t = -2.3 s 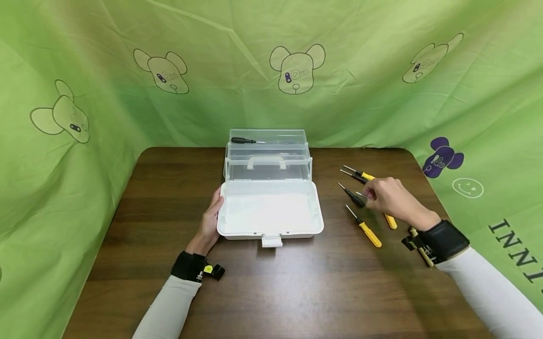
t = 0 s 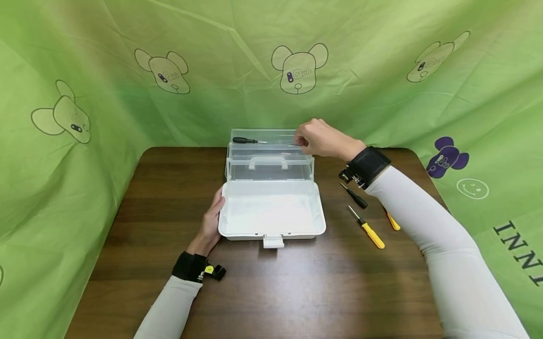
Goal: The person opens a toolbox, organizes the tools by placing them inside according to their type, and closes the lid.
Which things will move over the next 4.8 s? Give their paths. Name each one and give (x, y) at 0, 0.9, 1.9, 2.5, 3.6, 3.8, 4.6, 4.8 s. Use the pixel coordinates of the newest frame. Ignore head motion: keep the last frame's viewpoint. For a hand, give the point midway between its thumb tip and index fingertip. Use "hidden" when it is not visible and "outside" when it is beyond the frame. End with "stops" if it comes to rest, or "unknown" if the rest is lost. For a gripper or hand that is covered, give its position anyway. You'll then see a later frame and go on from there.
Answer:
right hand: (311, 145) (305, 151) (303, 149) (304, 147) (327, 160) (332, 164) (352, 188) (359, 199)

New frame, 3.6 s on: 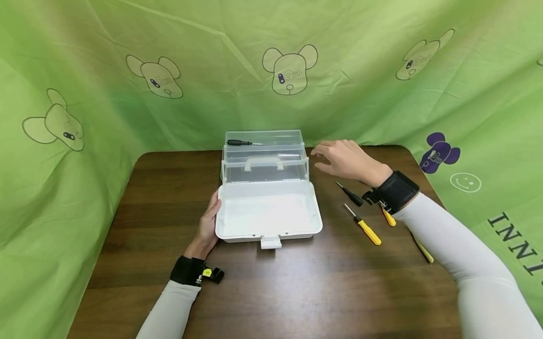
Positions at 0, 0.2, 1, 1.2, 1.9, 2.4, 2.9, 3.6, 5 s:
right hand: (320, 159) (326, 163) (346, 186) (353, 197) (371, 222) (374, 231) (371, 231) (374, 233) (375, 226)

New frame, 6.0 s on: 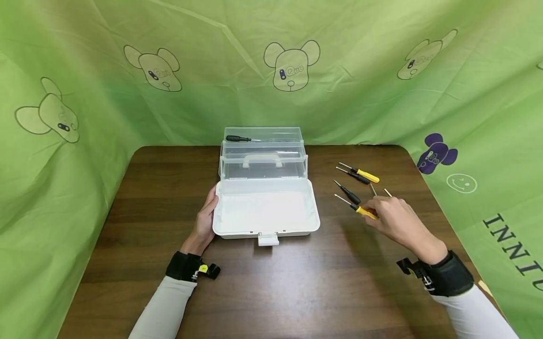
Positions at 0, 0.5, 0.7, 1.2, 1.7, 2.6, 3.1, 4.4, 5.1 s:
yellow-handled screwdriver: (359, 209) (351, 202) (345, 196) (331, 186) (310, 178) (292, 175) (285, 176) (279, 180) (278, 180)
right hand: (372, 215) (362, 208) (357, 202) (342, 189) (322, 182) (303, 178) (297, 179) (291, 183) (290, 182)

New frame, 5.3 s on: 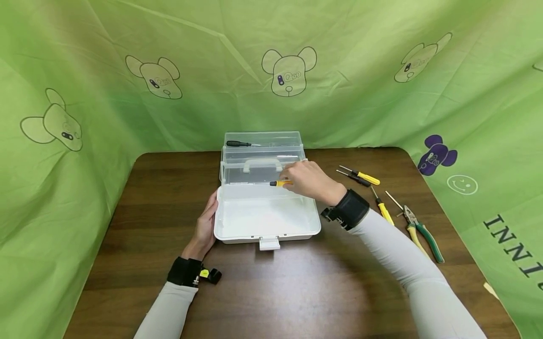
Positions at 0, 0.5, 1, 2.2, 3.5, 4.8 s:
right hand: (289, 184) (297, 179) (318, 175) (344, 182) (355, 196) (355, 197)

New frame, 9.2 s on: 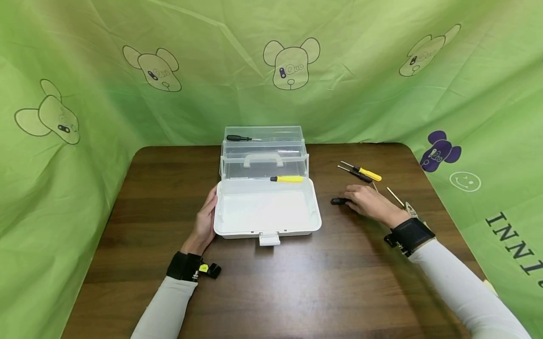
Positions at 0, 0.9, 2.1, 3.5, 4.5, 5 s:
small black screwdriver: (345, 201) (349, 189) (327, 144) (280, 129) (276, 134) (276, 134)
right hand: (351, 201) (356, 193) (331, 145) (285, 129) stops

